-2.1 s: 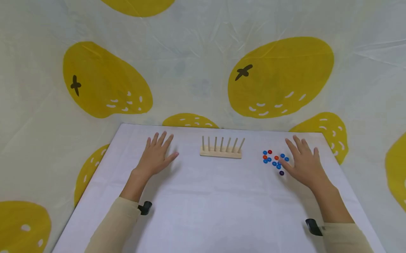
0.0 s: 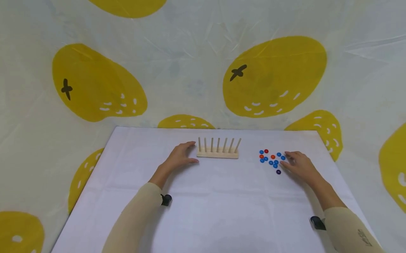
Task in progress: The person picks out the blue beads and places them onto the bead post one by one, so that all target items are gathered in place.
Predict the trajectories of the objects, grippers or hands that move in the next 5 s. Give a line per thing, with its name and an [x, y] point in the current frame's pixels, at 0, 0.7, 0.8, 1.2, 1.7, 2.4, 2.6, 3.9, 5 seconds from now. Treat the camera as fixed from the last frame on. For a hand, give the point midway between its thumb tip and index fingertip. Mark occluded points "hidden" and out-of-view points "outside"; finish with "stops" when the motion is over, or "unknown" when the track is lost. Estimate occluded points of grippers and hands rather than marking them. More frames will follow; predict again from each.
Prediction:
blue bead: [283, 158] [283, 158] [283, 158] [283, 158] [283, 158] [279, 148] [274, 145] [229, 139] [200, 136]
right hand: [287, 158] [286, 159] [287, 159] [287, 160] [288, 159] [283, 150] [278, 147] [233, 141] [203, 137]

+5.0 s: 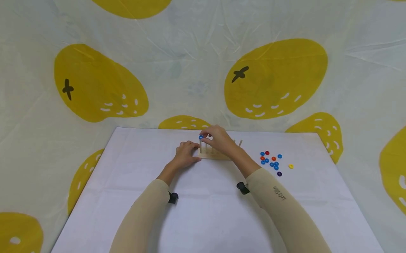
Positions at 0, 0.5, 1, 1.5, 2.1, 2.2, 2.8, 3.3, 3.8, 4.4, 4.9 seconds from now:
blue bead: [201, 137] [200, 139] [200, 140] [201, 152] stops
right hand: [204, 138] [203, 141] [204, 141] [208, 139] [228, 141] [233, 142] [268, 152] [282, 162] [280, 168] stops

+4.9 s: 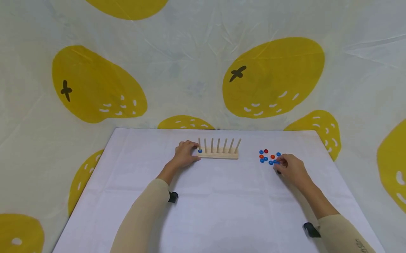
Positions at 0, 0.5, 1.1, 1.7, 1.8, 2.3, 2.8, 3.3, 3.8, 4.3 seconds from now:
blue bead: [277, 162] [272, 152] [250, 141] [223, 136] [217, 136] [203, 137] [199, 138] [199, 139] [200, 150] [200, 150]
right hand: [281, 165] [276, 155] [254, 143] [225, 137] [220, 137] [206, 138] [202, 140] [202, 141] [202, 139] [211, 138]

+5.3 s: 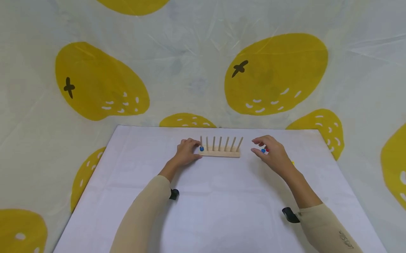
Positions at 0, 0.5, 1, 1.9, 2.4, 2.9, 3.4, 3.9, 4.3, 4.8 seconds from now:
blue bead: [277, 161] [277, 161] [277, 161] [277, 161] [278, 160] [277, 153] [263, 144] [246, 136] [231, 135] [214, 135]
right hand: [257, 147] [277, 154] [280, 161] [280, 162] [281, 161] [281, 156] [267, 146] [249, 138] [233, 137] [217, 136]

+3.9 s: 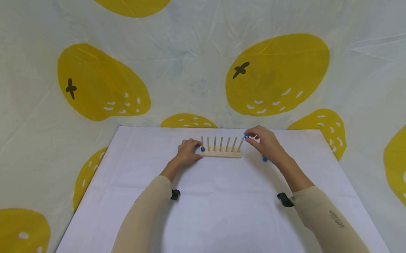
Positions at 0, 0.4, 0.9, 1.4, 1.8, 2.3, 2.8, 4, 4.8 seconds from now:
blue bead: [247, 136] [232, 135] [215, 135] [207, 134] [203, 135] [202, 137] [202, 143] [203, 147] [203, 147]
right hand: [250, 138] [234, 136] [218, 136] [209, 136] [205, 137] [205, 138] [205, 138] [229, 136] [268, 147]

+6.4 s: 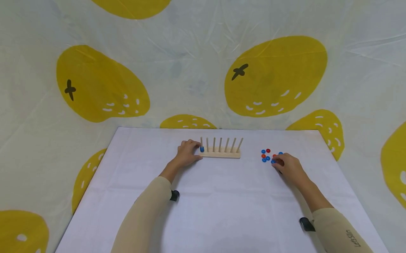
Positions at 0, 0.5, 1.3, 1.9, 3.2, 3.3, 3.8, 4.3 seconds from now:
blue bead: [273, 162] [274, 161] [268, 149] [255, 143] [217, 134] [214, 135] [204, 136] [201, 137]
right hand: [277, 164] [278, 164] [272, 151] [260, 145] [221, 136] [218, 136] [207, 137] [204, 139]

